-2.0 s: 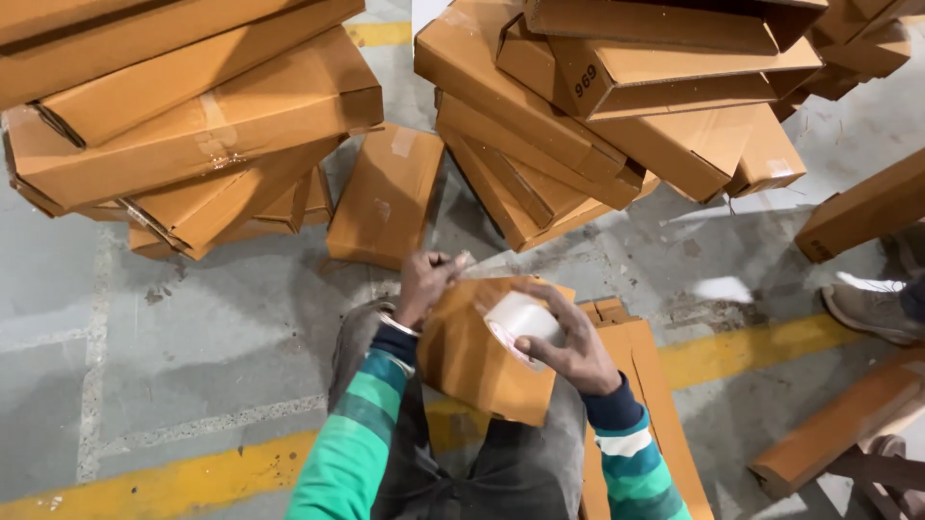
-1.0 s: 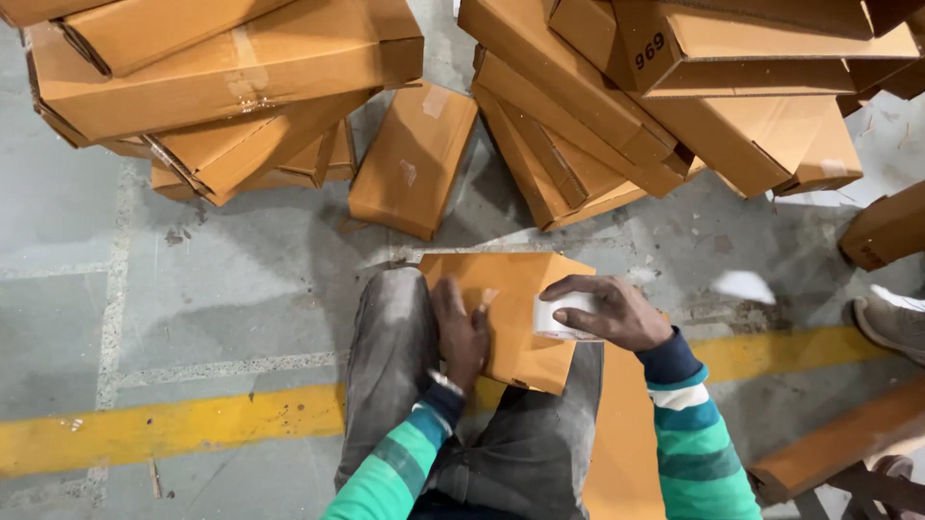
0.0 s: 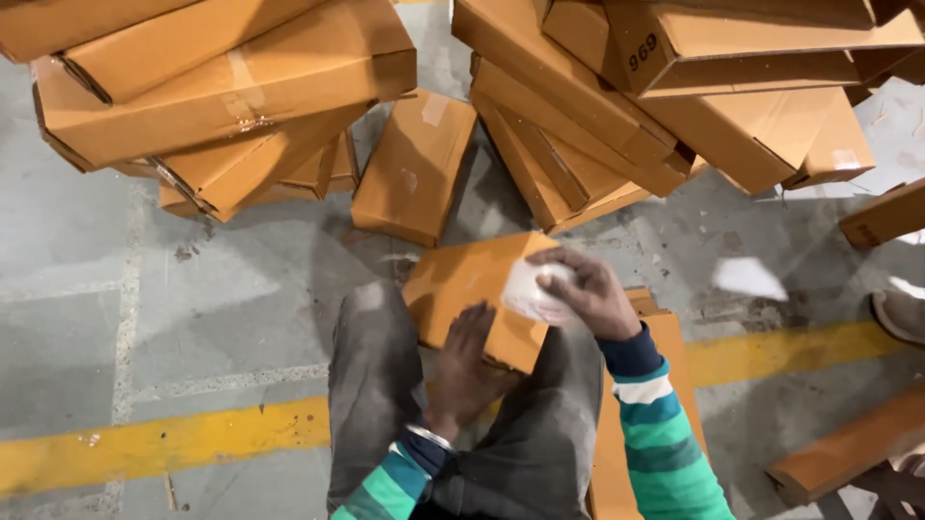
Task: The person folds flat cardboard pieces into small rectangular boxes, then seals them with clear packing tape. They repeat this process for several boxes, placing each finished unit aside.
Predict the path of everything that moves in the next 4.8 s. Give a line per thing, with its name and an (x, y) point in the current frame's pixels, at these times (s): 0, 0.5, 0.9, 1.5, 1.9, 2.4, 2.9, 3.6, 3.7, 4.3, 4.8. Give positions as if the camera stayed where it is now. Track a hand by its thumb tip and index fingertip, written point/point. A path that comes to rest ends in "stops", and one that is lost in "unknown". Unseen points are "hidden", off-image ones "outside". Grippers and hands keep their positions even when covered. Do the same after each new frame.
small brown cardboard box: (477, 296) (469, 294) (469, 276) (487, 276) (474, 260) stops
roll of clear packing tape: (539, 290) (457, 247) (502, 318) (504, 335) (492, 313) hidden hidden hidden hidden (531, 326) (467, 227)
left hand: (520, 371)/(489, 305) (467, 328)/(446, 282) (470, 313)/(452, 300) (470, 322)/(450, 288) (467, 306)/(450, 268) (520, 296)/(507, 287) (525, 300)/(517, 280) (520, 298)/(515, 302) (521, 297)/(514, 301) (507, 292)/(505, 295) (503, 345)/(510, 327)
right hand: (539, 281)/(531, 266) (466, 256)/(461, 244) (501, 309)/(501, 308) (493, 324)/(491, 324) (478, 300)/(480, 301) (506, 327)/(499, 301) (517, 332)/(525, 301) (497, 315)/(498, 305) (502, 310)/(503, 303) (512, 335)/(515, 326) (434, 255)/(428, 246)

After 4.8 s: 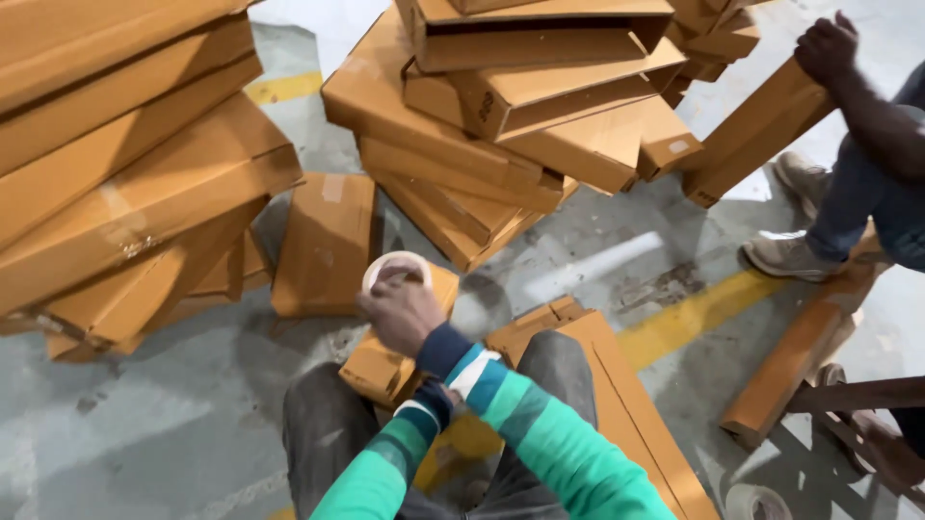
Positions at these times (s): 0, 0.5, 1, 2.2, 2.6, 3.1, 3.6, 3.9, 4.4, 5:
small brown cardboard box: (390, 347) (390, 347) (440, 296) (383, 293) (343, 277) (340, 227) stops
roll of clear packing tape: (396, 277) (415, 265) (494, 291) (544, 288) (542, 300) (657, 464) hidden hidden hidden hidden
brown cardboard folding carton: (629, 419) (629, 419) (629, 419) (629, 419) (629, 419) (629, 419) (614, 363) (604, 375) (605, 380) (594, 291)
left hand: (476, 383)/(478, 364) (469, 401)/(466, 385) (440, 305)/(419, 301) (358, 308)/(303, 285) (323, 323)/(307, 325) (479, 339)/(452, 332) (527, 339)/(500, 322) (512, 341)/(489, 342) (507, 348)/(487, 347) (544, 369)/(533, 358)
right hand: (373, 311)/(366, 304) (393, 304)/(382, 294) (494, 304)/(498, 298) (555, 275)/(556, 268) (564, 290)/(566, 284) (642, 461)/(655, 450) outside (583, 483)/(604, 452) (552, 452)/(567, 424) (622, 305)/(608, 281)

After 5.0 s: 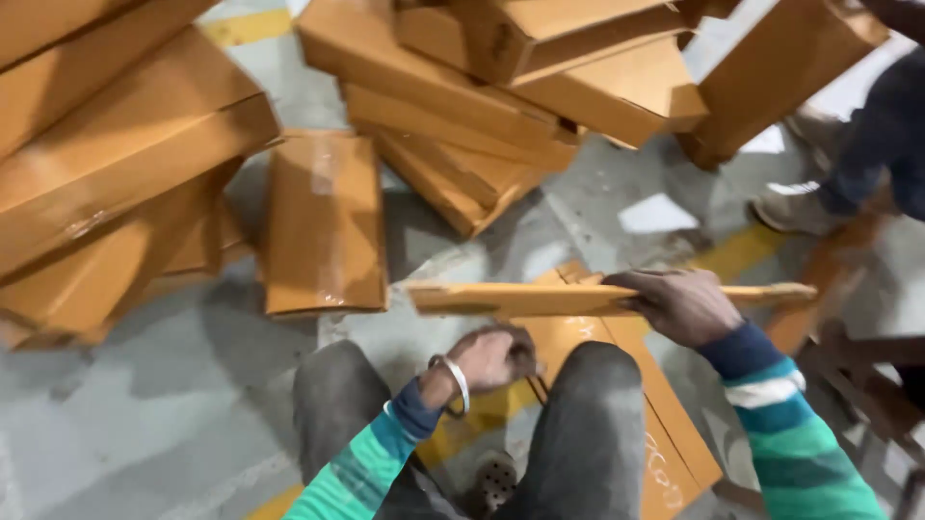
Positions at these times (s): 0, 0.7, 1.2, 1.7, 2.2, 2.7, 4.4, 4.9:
brown cardboard folding carton: (607, 299) (507, 353) (689, 509) hidden (745, 482) (627, 439) (425, 452) hidden
left hand: (544, 367)/(531, 353) (345, 349)/(287, 328) (410, 347)/(413, 324) (485, 307)/(452, 235) (471, 236)/(408, 173) (477, 246)/(415, 177) (446, 315)/(428, 318) (489, 379)/(430, 332)
right hand: (625, 301)/(611, 276) (525, 313)/(515, 291) (480, 402)/(460, 380) (481, 276)/(462, 257) (488, 257)/(483, 227) (494, 278)/(480, 241) (574, 382)/(552, 320) unknown

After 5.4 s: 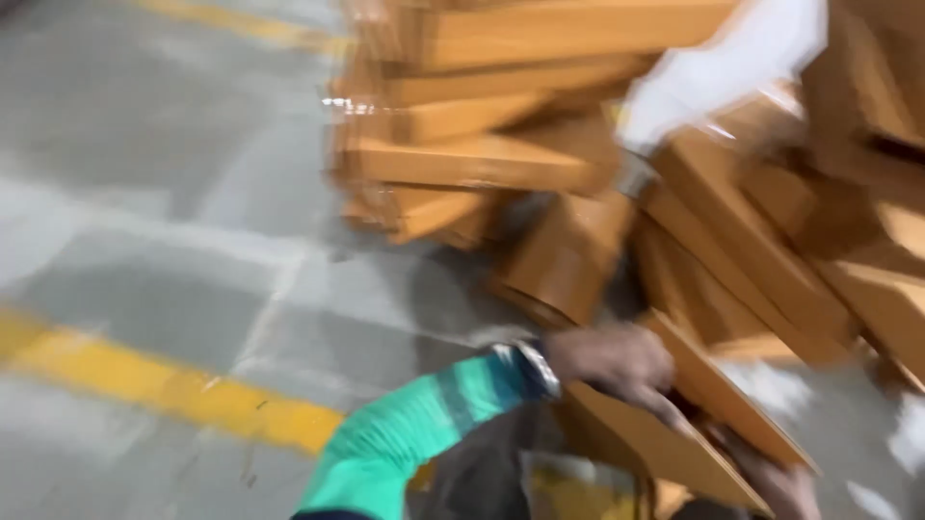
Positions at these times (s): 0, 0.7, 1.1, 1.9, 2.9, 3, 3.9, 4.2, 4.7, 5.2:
brown cardboard folding carton: (679, 426) (714, 374) (698, 365) (711, 380) (735, 394) (738, 392) (725, 384) (726, 388) (730, 405) (728, 414)
right hand: (723, 461)/(725, 417) (667, 421)/(679, 412) (677, 417)/(721, 382) (677, 414)/(721, 374) (635, 425)/(707, 393) (644, 419)/(712, 394) (652, 443)/(687, 417) (812, 392)/(812, 367) (760, 408)/(780, 384) (700, 449)/(740, 381)

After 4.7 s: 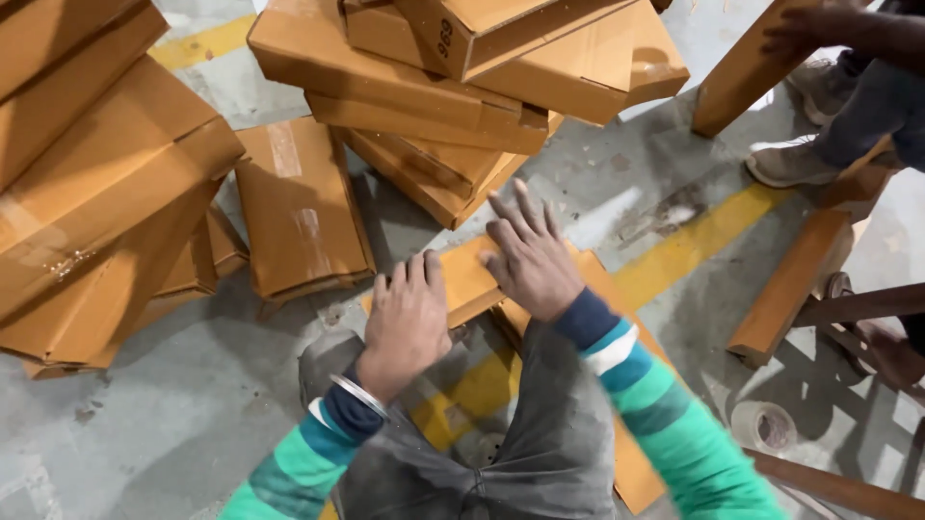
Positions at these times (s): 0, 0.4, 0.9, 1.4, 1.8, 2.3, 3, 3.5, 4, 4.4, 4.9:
roll of clear packing tape: hidden hidden hidden hidden hidden (635, 494) (651, 438) (461, 148) (428, 205) (424, 210) (451, 239)
brown cardboard folding carton: (462, 283) (467, 291) (472, 288) (469, 315) (496, 303) (462, 253) (487, 245) (483, 283) (452, 315) stops
left hand: (443, 326)/(424, 253) (436, 328)/(439, 254) (450, 299)/(444, 255) (495, 320)/(463, 283) (483, 335)/(475, 276) (453, 320)/(432, 261) (492, 306)/(465, 247) (496, 317)/(473, 262) (377, 163)/(404, 163) (412, 162)/(413, 165) (431, 254)/(434, 265)
right hand: (487, 260)/(486, 226) (477, 330)/(462, 249) (496, 328)/(477, 243) (534, 264)/(517, 239) (529, 317)/(510, 239) (636, 354)/(649, 338) (634, 458)/(642, 448) (492, 193)/(484, 173) (470, 238)/(458, 220) (460, 240)/(457, 226) (500, 262)/(462, 248)

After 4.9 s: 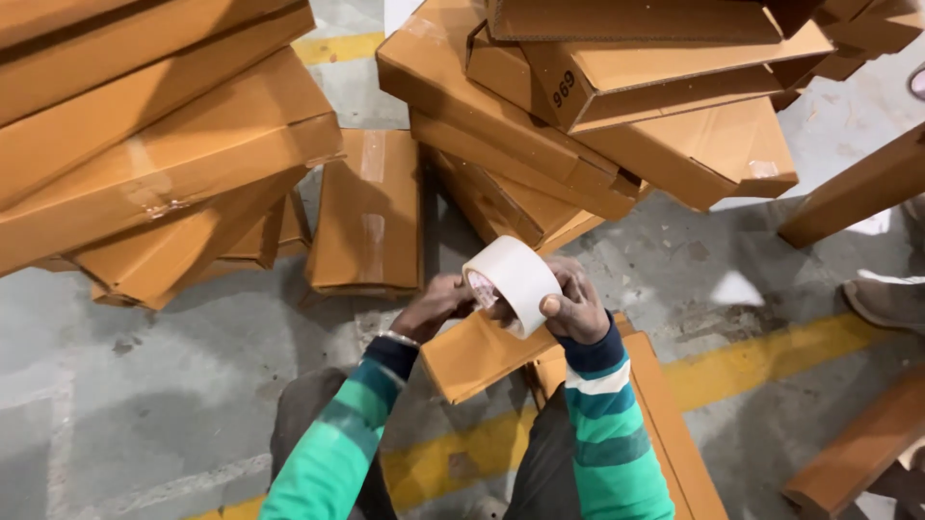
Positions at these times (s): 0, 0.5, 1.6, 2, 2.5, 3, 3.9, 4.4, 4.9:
roll of clear packing tape: (512, 286) (528, 258) (530, 282) (588, 383) (544, 364) (565, 358) (642, 333) (555, 263) (617, 359)
brown cardboard folding carton: (488, 351) (493, 338) (548, 318) (567, 297) (601, 300) (562, 356) (562, 356) (562, 356) (535, 328)
left hand: (478, 285)/(479, 295) (464, 297)/(474, 310) (514, 377)/(484, 313) (504, 360)/(484, 308) (537, 370)/(518, 311) (542, 344)/(537, 323) (531, 325)/(524, 326) (523, 380)/(520, 371) (544, 282)/(503, 264)
right hand: (547, 314)/(512, 290) (515, 297)/(487, 282) (518, 302)/(497, 282) (575, 387)/(549, 397) (528, 358)/(516, 364) (519, 356)/(527, 321) (571, 314)/(568, 307) (491, 270)/(497, 263) (575, 328)/(587, 318)

